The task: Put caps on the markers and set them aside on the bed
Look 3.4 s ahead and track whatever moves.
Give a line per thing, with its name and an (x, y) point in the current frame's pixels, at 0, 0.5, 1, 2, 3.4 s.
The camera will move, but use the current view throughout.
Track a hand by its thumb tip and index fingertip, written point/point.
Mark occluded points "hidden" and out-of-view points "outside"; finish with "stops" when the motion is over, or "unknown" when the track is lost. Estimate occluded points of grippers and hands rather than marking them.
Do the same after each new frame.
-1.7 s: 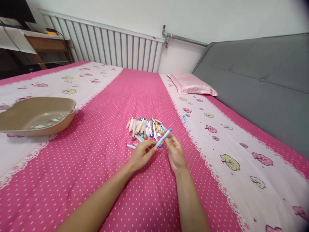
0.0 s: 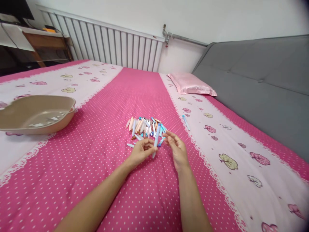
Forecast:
light blue marker: (156, 140) (150, 136) (156, 138) (159, 146) (146, 132)
small dark blue cap: (159, 145) (159, 146) (171, 135) (172, 136) (142, 116)
left hand: (159, 149)/(157, 147) (152, 142)/(151, 142) (154, 149)/(155, 148) (152, 153)/(157, 152) (150, 139)/(149, 139)
right hand: (168, 137)/(166, 132) (159, 147)/(158, 143) (171, 136)/(170, 132) (176, 135)/(170, 128) (150, 149)/(150, 149)

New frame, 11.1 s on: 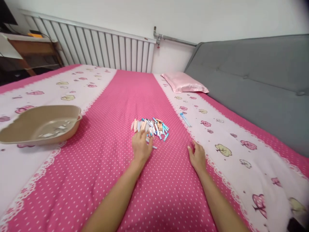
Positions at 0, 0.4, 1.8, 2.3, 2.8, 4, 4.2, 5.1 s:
thin white marker refill: hidden hidden hidden hidden hidden (195, 154) (195, 153) (199, 161)
pale blue marker barrel: (153, 147) (153, 147) (153, 147) (153, 147) (153, 147) (153, 147) (164, 149) (172, 147)
left hand: (151, 138)/(150, 133) (148, 137)/(140, 127) (162, 144)/(161, 132) (163, 140)/(158, 138) (157, 138)/(154, 135) (182, 159)/(183, 154) (163, 148)/(169, 146) (171, 149)/(176, 146)
right hand: (190, 146)/(192, 140) (187, 149)/(188, 142) (183, 156)/(182, 146) (187, 163)/(184, 154) (185, 162)/(183, 154) (197, 159)/(190, 150) (197, 159)/(191, 148) (197, 163)/(207, 158)

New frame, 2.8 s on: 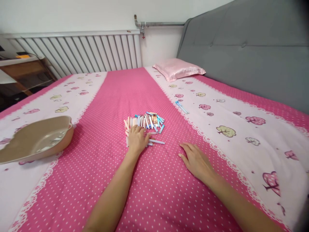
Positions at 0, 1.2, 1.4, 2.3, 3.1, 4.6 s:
thin white marker refill: hidden (188, 142) (188, 142) (185, 150) (178, 148) hidden
pale blue marker barrel: (157, 142) (157, 142) (159, 142) (166, 139) (174, 148) (173, 150)
left hand: (149, 133)/(147, 130) (174, 150)/(175, 145) (156, 142)/(162, 138) (162, 141)/(167, 137) (172, 151)/(178, 145) (169, 154)/(173, 152)
right hand: (181, 152)/(179, 144) (191, 148)/(182, 139) (190, 147)/(183, 137) (186, 153)/(191, 146) (181, 152)/(179, 138) (178, 154)/(171, 142)

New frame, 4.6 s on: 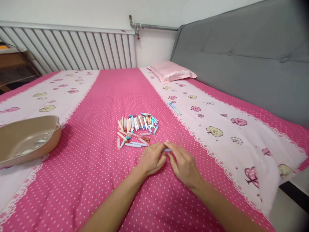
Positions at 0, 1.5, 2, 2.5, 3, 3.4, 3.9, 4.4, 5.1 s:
thin white marker refill: hidden (162, 137) (161, 135) (161, 152) (164, 150) (167, 147) (169, 150) hidden hidden
pale blue marker barrel: (167, 150) (159, 139) (157, 137) (158, 157) (161, 154) (163, 153) (165, 155) stops
turquoise marker cap: (156, 129) (156, 129) (160, 131) (171, 147) (179, 141) (180, 140) (179, 140) (175, 142) (172, 144)
left hand: (163, 154)/(167, 152) (157, 139)/(160, 136) (158, 139)/(161, 137) (166, 158)/(171, 155) unknown
right hand: (172, 154)/(165, 143) (172, 153)/(169, 139) (176, 149)/(175, 135) (171, 148)/(165, 146) (180, 141)/(176, 143) (178, 143)/(176, 141) (176, 144)/(174, 142) (173, 146)/(170, 142) (168, 151)/(167, 145)

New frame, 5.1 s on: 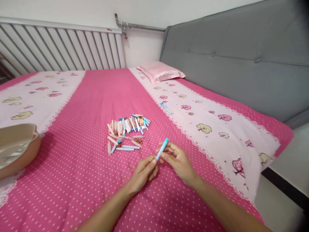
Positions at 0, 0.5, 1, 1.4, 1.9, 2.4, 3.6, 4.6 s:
pale blue marker barrel: (158, 157) (153, 175) (154, 178) (155, 178) (157, 180) (157, 179) (156, 179) (157, 182)
turquoise marker cap: (164, 146) (161, 148) (161, 149) (161, 149) (161, 150) (160, 150) (160, 150) (158, 152)
left hand: (157, 160)/(162, 165) (156, 160)/(163, 168) (157, 163)/(162, 172) (157, 163)/(163, 172) (159, 166)/(162, 173) (158, 165)/(162, 172) (158, 164)/(162, 172) (161, 170)/(163, 173)
right hand: (161, 153)/(160, 147) (161, 155)/(159, 149) (161, 156)/(158, 147) (160, 156)/(158, 147) (159, 157)/(156, 149) (161, 156)/(159, 148) (160, 158)/(156, 146) (157, 162)/(157, 151)

